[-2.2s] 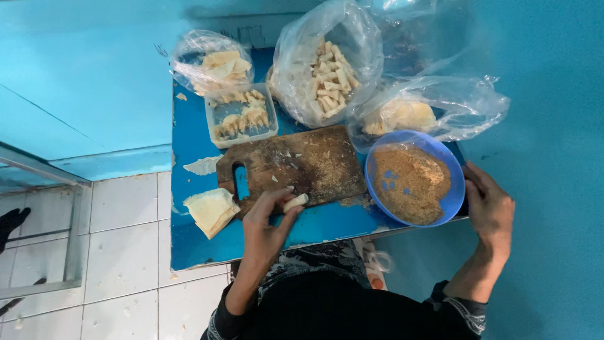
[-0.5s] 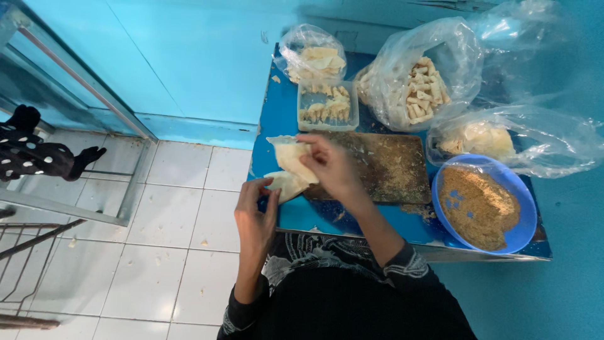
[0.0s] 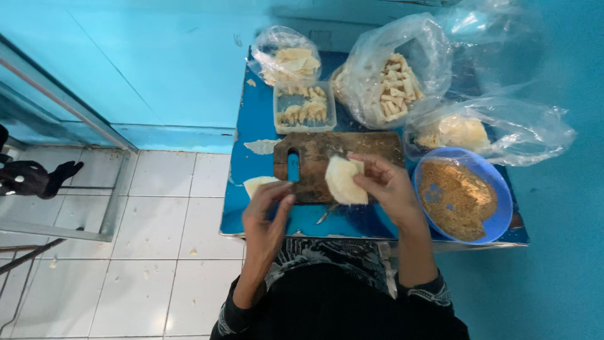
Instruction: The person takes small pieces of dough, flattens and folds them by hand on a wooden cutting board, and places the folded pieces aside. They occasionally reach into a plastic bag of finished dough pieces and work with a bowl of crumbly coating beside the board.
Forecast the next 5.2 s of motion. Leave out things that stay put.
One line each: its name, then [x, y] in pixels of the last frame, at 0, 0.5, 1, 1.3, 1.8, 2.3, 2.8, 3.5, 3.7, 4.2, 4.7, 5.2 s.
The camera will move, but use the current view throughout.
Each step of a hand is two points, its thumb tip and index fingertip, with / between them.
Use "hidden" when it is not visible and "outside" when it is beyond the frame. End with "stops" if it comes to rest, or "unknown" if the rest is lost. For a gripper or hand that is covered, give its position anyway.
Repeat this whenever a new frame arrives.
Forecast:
stack of dough wrappers: [345, 180] [328, 194] [320, 188] [320, 193] [309, 191] [290, 195] [306, 192] [301, 196] [283, 194] [277, 195] [297, 204] [272, 190]
thin dough wrapper: hidden hidden hidden hidden [338, 180] [321, 169] [320, 162] stops
thin dough wrapper: hidden hidden hidden hidden hidden hidden hidden [328, 193] [349, 176] [324, 173] stops
thin dough wrapper: hidden hidden hidden hidden hidden hidden hidden hidden hidden hidden [315, 198] [342, 190]
left hand: [292, 197]/[289, 185] [322, 197]/[318, 180] [306, 188]/[315, 177] [302, 188]/[318, 183] [312, 196]/[299, 170] [285, 197]/[278, 175] [313, 202]/[289, 168] [310, 198]/[300, 174] [283, 196]/[269, 174] [274, 194]/[261, 176] [296, 203]/[292, 189] [267, 198]/[260, 180]
right hand: [355, 179]/[351, 156] [353, 191]/[342, 165] [351, 188]/[351, 156] [334, 211]/[331, 197] [346, 179]/[340, 178] [328, 183]/[329, 163] [330, 195]/[325, 189] [334, 194]/[331, 190] [356, 175]/[355, 170] [320, 197]/[319, 186] [321, 198]/[317, 194] [354, 188]/[353, 181]

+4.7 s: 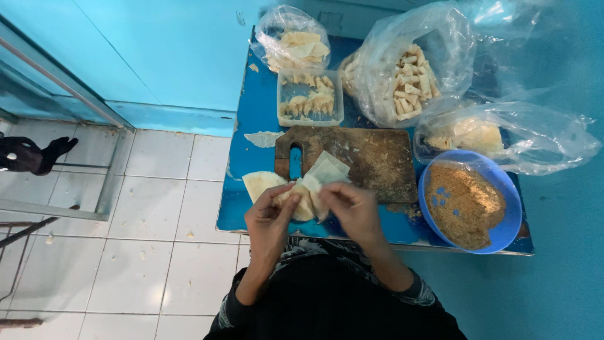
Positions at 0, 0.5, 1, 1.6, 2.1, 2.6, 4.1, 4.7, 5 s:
stack of dough wrappers: [298, 201] [273, 188] [260, 187] stops
thin dough wrapper: [316, 194] [345, 186] [325, 179] [331, 183] stops
left hand: [296, 199]/[293, 184] [267, 192]/[261, 174] [293, 187]/[288, 175] [321, 199]/[320, 181] [323, 199]/[322, 186] [322, 200]/[322, 185] [320, 203]/[319, 187] [319, 202]/[318, 187] [316, 201]/[314, 188]
right hand: [322, 194]/[319, 189] [357, 185]/[357, 177] [338, 188]/[339, 183] [346, 172]/[342, 154] [298, 128]/[305, 106] [303, 130]/[320, 118] [362, 180]/[340, 163] [354, 180]/[329, 154] [390, 214]/[369, 187]

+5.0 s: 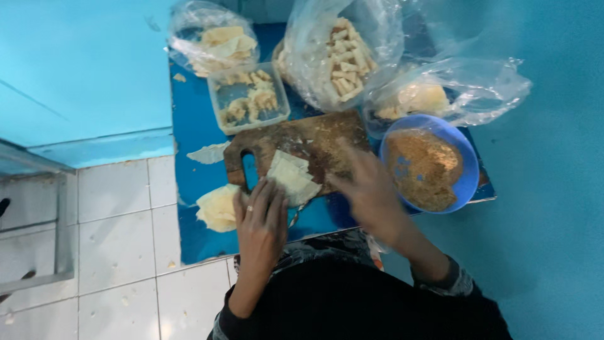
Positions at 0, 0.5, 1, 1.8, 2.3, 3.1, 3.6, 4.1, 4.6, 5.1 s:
thin dough wrapper: [295, 183] [295, 183] [295, 183] [295, 183] [292, 185] [288, 179] [287, 174] [286, 173] [285, 168] [281, 168]
left hand: [284, 202]/[279, 189] [264, 205]/[260, 194] [266, 210]/[253, 202] [275, 201]/[271, 199] [284, 202]/[282, 185] [288, 208]/[284, 194] [284, 188]/[280, 188] [283, 188]/[281, 188] [282, 181]/[278, 181] [283, 181]/[279, 170]
right hand: [360, 194]/[333, 173] [405, 186]/[396, 151] [403, 187]/[406, 168] [326, 191]/[314, 183] [322, 187]/[316, 182] [304, 193]/[301, 183] [298, 184]/[303, 178] [297, 192]/[296, 183] [293, 183]/[294, 174] [288, 171]/[293, 166]

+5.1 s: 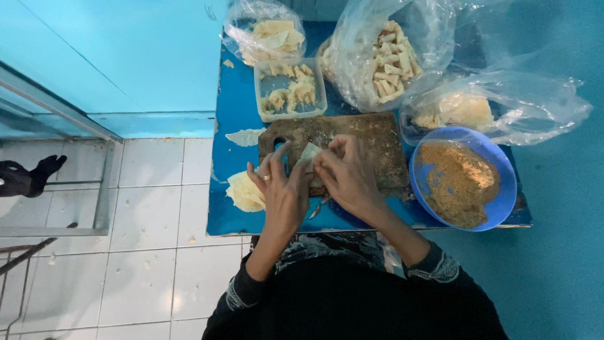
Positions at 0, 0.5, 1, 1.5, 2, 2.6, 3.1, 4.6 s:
thin dough wrapper: [311, 161] [313, 153] [358, 104] hidden hidden hidden hidden hidden
clear plastic bag of dough rolls: [389, 54] [389, 54] [389, 54] [385, 46] [376, 18] outside outside outside
left hand: [309, 175]/[307, 164] [311, 174]/[302, 159] [310, 172]/[304, 168] [346, 95]/[303, 62] outside outside outside outside
right hand: [316, 166]/[321, 162] [313, 158]/[319, 143] [364, 114]/[367, 99] [426, 13]/outside [412, 22]/outside outside outside outside

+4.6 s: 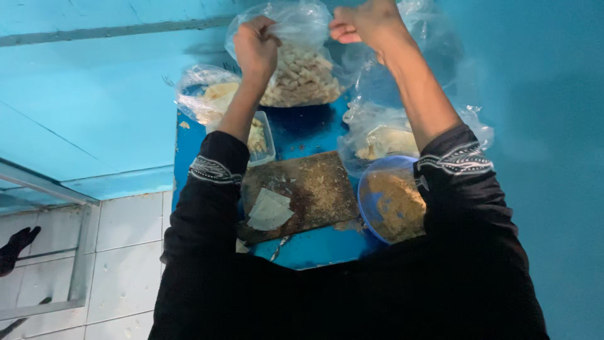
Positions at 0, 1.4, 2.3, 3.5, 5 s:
clear plastic bag of dough rolls: [293, 59] [321, 80] [311, 85] [311, 94] [311, 94]
left hand: [275, 27]/[280, 7] [310, 121]/[301, 97] [291, 96]/[293, 73] [248, 224]/[241, 221] [270, 220]/[268, 209]
right hand: [328, 6]/[329, 14] [368, 101]/[351, 91] [341, 101]/[338, 106] [399, 219]/[398, 197] [296, 214]/[295, 207]

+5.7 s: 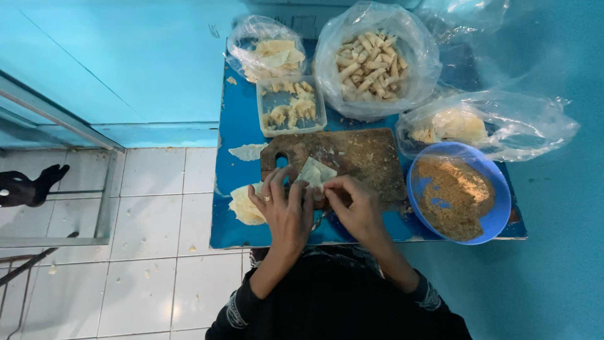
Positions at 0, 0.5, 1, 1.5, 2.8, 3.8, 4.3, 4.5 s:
thin dough wrapper: [317, 181] [315, 179] [318, 181] [312, 169] [312, 164] hidden hidden hidden
left hand: [309, 189]/[303, 185] [306, 198]/[305, 193] [304, 198]/[305, 190] [307, 182]/[301, 174] [303, 175]/[303, 167] [304, 175]/[292, 170] [296, 187]/[284, 177] [294, 190]/[283, 185]
right hand: [327, 191]/[328, 184] [326, 194]/[324, 185] [326, 196]/[326, 185] [318, 178]/[325, 175] [318, 173]/[318, 164] [375, 80]/[381, 44] [431, 190]/[430, 167] [425, 211]/[426, 184]

